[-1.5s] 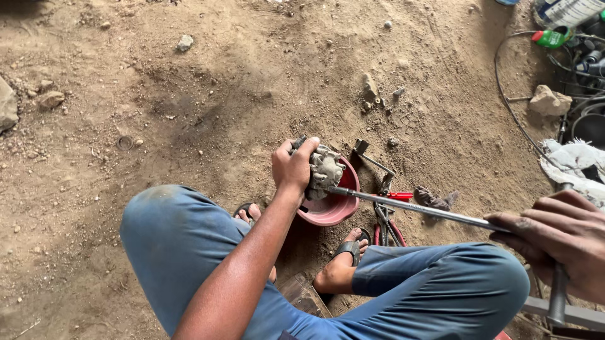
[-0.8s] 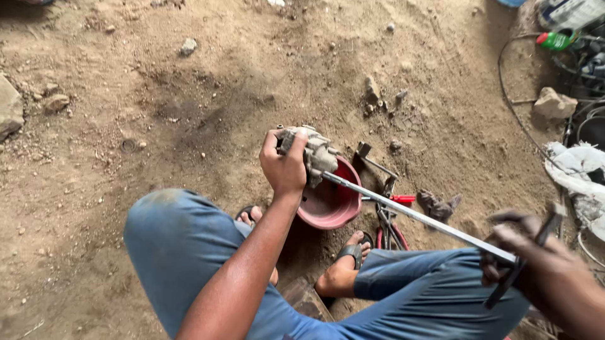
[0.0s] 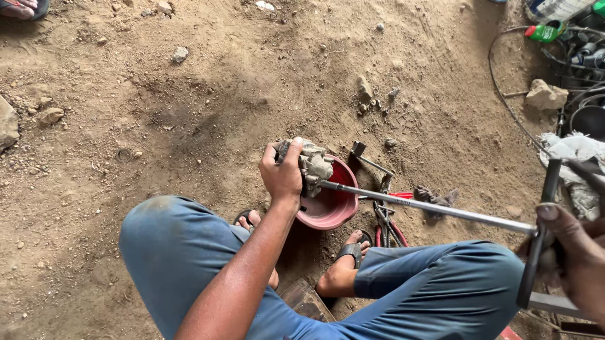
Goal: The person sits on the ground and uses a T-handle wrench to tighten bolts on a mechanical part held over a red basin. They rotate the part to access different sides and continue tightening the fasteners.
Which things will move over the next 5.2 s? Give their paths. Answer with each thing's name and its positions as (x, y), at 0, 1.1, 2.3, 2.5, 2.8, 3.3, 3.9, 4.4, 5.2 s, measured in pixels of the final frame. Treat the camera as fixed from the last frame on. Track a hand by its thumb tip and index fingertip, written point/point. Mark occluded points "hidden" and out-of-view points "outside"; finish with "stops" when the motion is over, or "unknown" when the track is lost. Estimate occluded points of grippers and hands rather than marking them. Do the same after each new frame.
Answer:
long T-handle wrench: (433, 208) (402, 231) (412, 233) (416, 229) (405, 234) (404, 225) (413, 230) (420, 226) (417, 225)
left hand: (297, 141)/(294, 150) (296, 145)/(289, 144) (295, 139)/(291, 144) (296, 140)/(292, 145) (295, 140)/(290, 138) (294, 140)/(287, 140) (299, 137)/(293, 144) (306, 143)/(303, 151) (301, 139)/(292, 148)
right hand: (547, 212)/(539, 223) (456, 266)/(462, 266) (482, 283)/(466, 245) (490, 275)/(469, 240) (465, 278)/(466, 261) (470, 276)/(469, 251) (501, 305)/(481, 236) (500, 283)/(485, 228) (492, 243)/(495, 241)

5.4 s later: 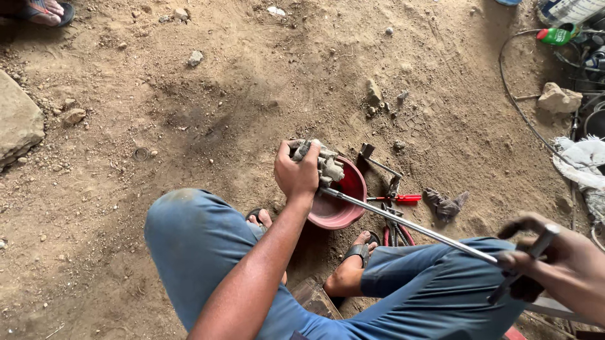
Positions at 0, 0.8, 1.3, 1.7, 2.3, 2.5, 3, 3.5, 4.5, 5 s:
grey metal mechanical part: (324, 164) (333, 167) (325, 156) (317, 145) (325, 159) (323, 159) (329, 166) (324, 159) (327, 170) (323, 161)
long T-handle wrench: (423, 229) (427, 237) (397, 246) (395, 241) (444, 221) (442, 218) (436, 219) (433, 217) (438, 219) (427, 224)
left hand: (316, 142)/(304, 147) (324, 143)/(315, 149) (321, 136)/(309, 137) (310, 128)/(297, 125) (317, 133)/(310, 135) (316, 133)/(309, 135) (331, 142)/(315, 143) (322, 139)/(307, 138) (323, 145)/(314, 147) (326, 141)/(310, 141)
right hand: (501, 254)/(504, 239) (486, 274)/(491, 247) (457, 296)/(463, 292) (462, 306)/(462, 286) (509, 279)/(515, 253) (506, 274)/(513, 248) (504, 277)/(498, 250) (502, 268)/(488, 260) (511, 275)/(500, 247) (483, 274)/(483, 268)

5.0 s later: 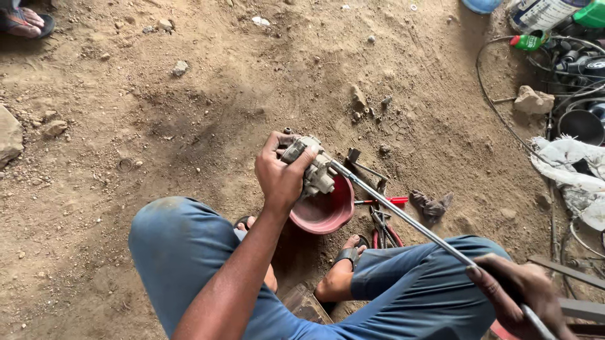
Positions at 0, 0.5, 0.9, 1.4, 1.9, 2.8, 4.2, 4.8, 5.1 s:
long T-handle wrench: (416, 225) (420, 222) (421, 233) (421, 230) (402, 236) (430, 243) (407, 238) (407, 253) (409, 248)
left hand: (314, 147)/(299, 148) (313, 147)/(298, 144) (317, 148)/(302, 150) (315, 150)/(303, 150) (314, 154)/(298, 150) (290, 145)/(286, 145) (308, 152)/(296, 148) (294, 144)/(291, 143) (299, 147)/(293, 148)
right hand: (471, 271)/(471, 266) (496, 271)/(484, 272) (493, 294)/(499, 273) (492, 293)/(494, 262) (465, 288)/(464, 283) (486, 294)/(493, 278) (455, 282)/(457, 274) (459, 299)/(467, 281) (453, 291)/(463, 272)

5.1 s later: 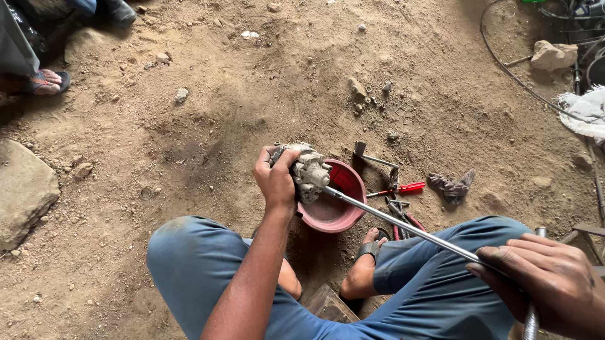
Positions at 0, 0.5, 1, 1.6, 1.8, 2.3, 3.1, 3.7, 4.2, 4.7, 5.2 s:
grey metal mechanical part: (306, 171) (309, 170) (302, 169) (310, 165) (310, 166) (313, 174) (302, 169) (287, 175) (287, 182) (296, 179) (302, 181)
long T-handle wrench: (421, 233) (418, 238) (406, 237) (418, 235) (414, 234) (414, 228) (397, 230) (508, 162) (437, 224) stops
left hand: (293, 150)/(289, 151) (296, 150)/(290, 153) (293, 150)/(286, 149) (299, 146)/(289, 148) (300, 146)/(290, 149) (306, 155)/(299, 158) (295, 151)/(286, 154) (266, 160)/(264, 158) (274, 163)/(271, 165) (283, 164)/(279, 162) (290, 168)/(285, 167)
right hand: (474, 272)/(481, 251) (483, 280)/(474, 250) (459, 275)/(462, 267) (492, 280)/(505, 261) (479, 277)/(487, 256) (501, 291)/(485, 242) (458, 262)/(462, 252) (551, 221)/(546, 216) (437, 257)/(445, 255) (381, 189)/(399, 187) (377, 190)/(386, 189)

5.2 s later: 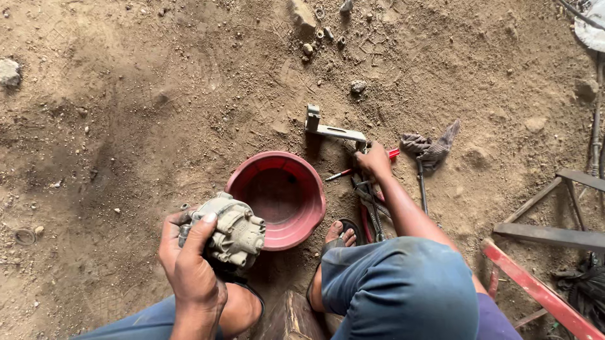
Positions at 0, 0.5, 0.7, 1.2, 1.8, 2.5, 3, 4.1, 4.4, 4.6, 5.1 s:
grey metal mechanical part: (230, 233) (230, 233) (227, 230) (241, 257) (233, 207) (268, 226) (269, 228) (268, 235) (266, 233) (265, 236) (264, 238)
bent metal bracket: (339, 133) (341, 131) (343, 126) (548, 159) (372, 271) outside outside outside outside outside outside
left hand: (206, 218)/(200, 212) (209, 220)/(201, 214) (193, 216)/(194, 208) (176, 275)/(172, 215) (200, 212)/(170, 186) (293, 241)/(243, 207) (294, 245)/(243, 209) (291, 243)/(243, 198) (285, 234)/(244, 200) (286, 236)/(242, 201) (268, 234)/(240, 200)
right hand: (356, 154)/(368, 149) (358, 157)/(355, 153) (363, 154)/(360, 151) (501, 161)/(476, 147) (389, 193)/(384, 188) (335, 224)/(328, 207) (329, 225)/(325, 202) (319, 226)/(336, 194) (318, 222)/(333, 196) (315, 225)/(329, 199) (304, 228)/(329, 194)

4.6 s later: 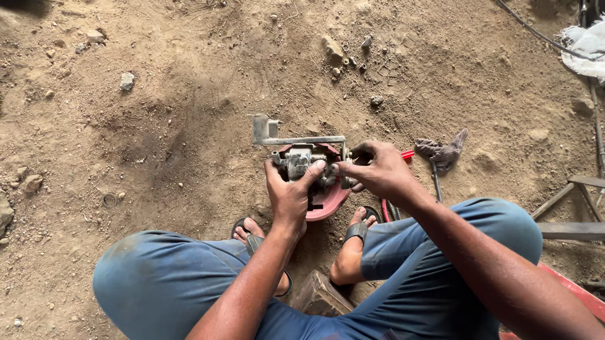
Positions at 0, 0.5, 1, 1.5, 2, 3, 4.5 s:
grey metal mechanical part: (306, 170) (305, 173) (309, 171) (309, 174) (311, 171) (320, 165) (310, 181)
bent metal bracket: (305, 140) (301, 142) (309, 137) (307, 141) (308, 138) (322, 124) (299, 146)
left hand: (321, 164)/(292, 150) (309, 163)/(290, 152) (302, 158)/(296, 147) (307, 163)/(292, 147) (304, 162)/(294, 148) (293, 181)/(300, 139) (276, 172)/(278, 147)
right hand: (339, 167)/(348, 159) (332, 166)/(348, 150) (353, 149)/(357, 143) (352, 149)/(361, 145) (356, 147)/(361, 143) (388, 134)/(394, 137) (358, 151)/(370, 161)

